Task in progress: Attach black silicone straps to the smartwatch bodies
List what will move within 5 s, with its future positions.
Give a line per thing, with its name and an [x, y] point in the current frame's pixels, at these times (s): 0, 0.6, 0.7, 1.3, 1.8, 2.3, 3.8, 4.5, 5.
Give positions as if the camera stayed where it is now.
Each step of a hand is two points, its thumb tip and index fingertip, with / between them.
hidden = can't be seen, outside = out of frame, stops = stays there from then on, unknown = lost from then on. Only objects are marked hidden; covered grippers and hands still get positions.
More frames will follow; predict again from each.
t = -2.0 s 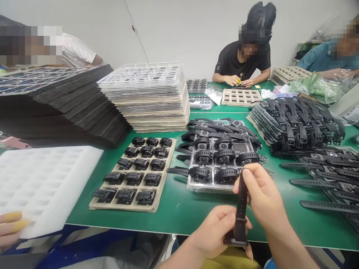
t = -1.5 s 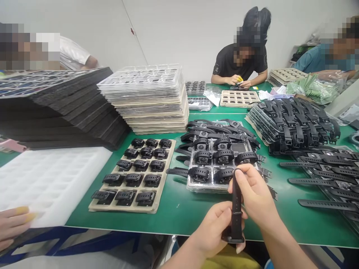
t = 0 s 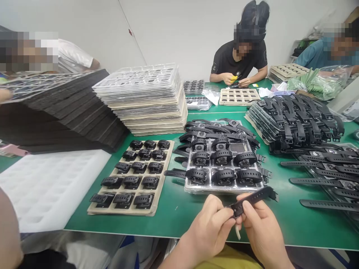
black smartwatch with silicone strap: [236, 211] [233, 213] [233, 213] [224, 221] [221, 217] [229, 222] [239, 218] [235, 216] [233, 214]
left hand: [231, 223]/[237, 214] [229, 224]/[232, 214] [228, 223]/[232, 214] [222, 215]/[228, 211] [209, 195]/[216, 205] [218, 215]/[228, 215] [238, 231]/[237, 215] [236, 226]/[234, 205] [232, 220]/[231, 205]
right hand: [243, 200]/[238, 199] [235, 202]/[231, 203] [236, 201]/[232, 203] [230, 217]/[219, 202] [225, 220]/[214, 193] [222, 227]/[215, 205] [255, 220]/[244, 219] [240, 218]/[229, 209] [242, 213]/[234, 207]

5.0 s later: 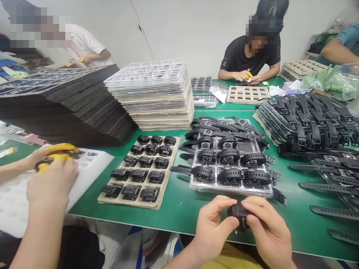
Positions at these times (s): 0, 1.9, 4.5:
black smartwatch with silicone strap: [239, 214] [254, 217] [248, 144]
left hand: [238, 221]/[237, 205] [230, 212]/[234, 219] [240, 193]/[237, 182]
right hand: [248, 214]/[240, 208] [260, 206]/[258, 207] [275, 189]/[268, 172]

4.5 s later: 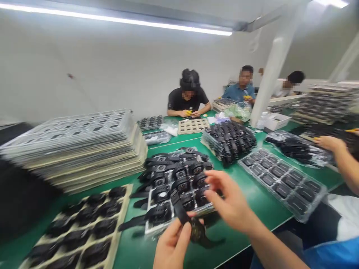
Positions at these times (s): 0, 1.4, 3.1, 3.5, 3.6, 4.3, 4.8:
black smartwatch with silicone strap: [194, 228] [196, 244] [198, 234] [199, 231] [195, 232] outside outside
left hand: [186, 218]/[190, 210] [203, 253]/[201, 223] [189, 234]/[196, 219] [194, 233]/[199, 219] [194, 236]/[199, 218] [187, 232]/[193, 252] [184, 233]/[196, 257]
right hand: [206, 201]/[200, 190] [201, 224]/[196, 224] [203, 234]/[195, 223] [204, 222]/[198, 220] [201, 219]/[193, 214] [186, 216]/[195, 232] [182, 228]/[194, 236]

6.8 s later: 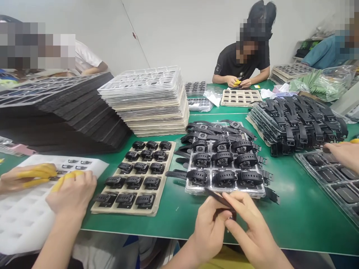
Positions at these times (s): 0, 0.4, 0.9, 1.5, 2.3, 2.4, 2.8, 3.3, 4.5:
black smartwatch with silicone strap: [229, 214] [224, 218] [235, 215] [238, 218] [235, 218] [235, 217] [233, 213] [237, 215] [238, 214]
left hand: [227, 210]/[235, 210] [213, 202]/[218, 207] [234, 226]/[233, 209] [232, 224]/[234, 210] [233, 222]/[234, 209] [234, 223]/[234, 209] [230, 217]/[226, 202] [233, 222]/[235, 206] [231, 218]/[238, 205]
right hand: [229, 218]/[223, 196] [223, 222]/[219, 195] [241, 212]/[241, 222] [252, 219]/[257, 195] [245, 218]/[238, 214] [244, 219]/[237, 217] [242, 220]/[229, 211] [250, 218]/[242, 212] [242, 214]/[233, 200]

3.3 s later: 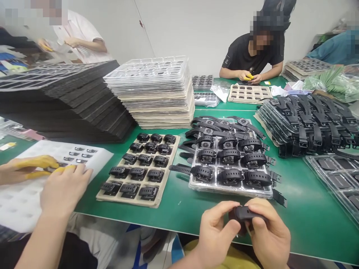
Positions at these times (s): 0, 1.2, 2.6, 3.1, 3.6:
black smartwatch with silicone strap: [243, 216] [244, 214] hidden [294, 138] [292, 137]
right hand: [257, 220]/[248, 213] [248, 215]/[238, 199] unknown

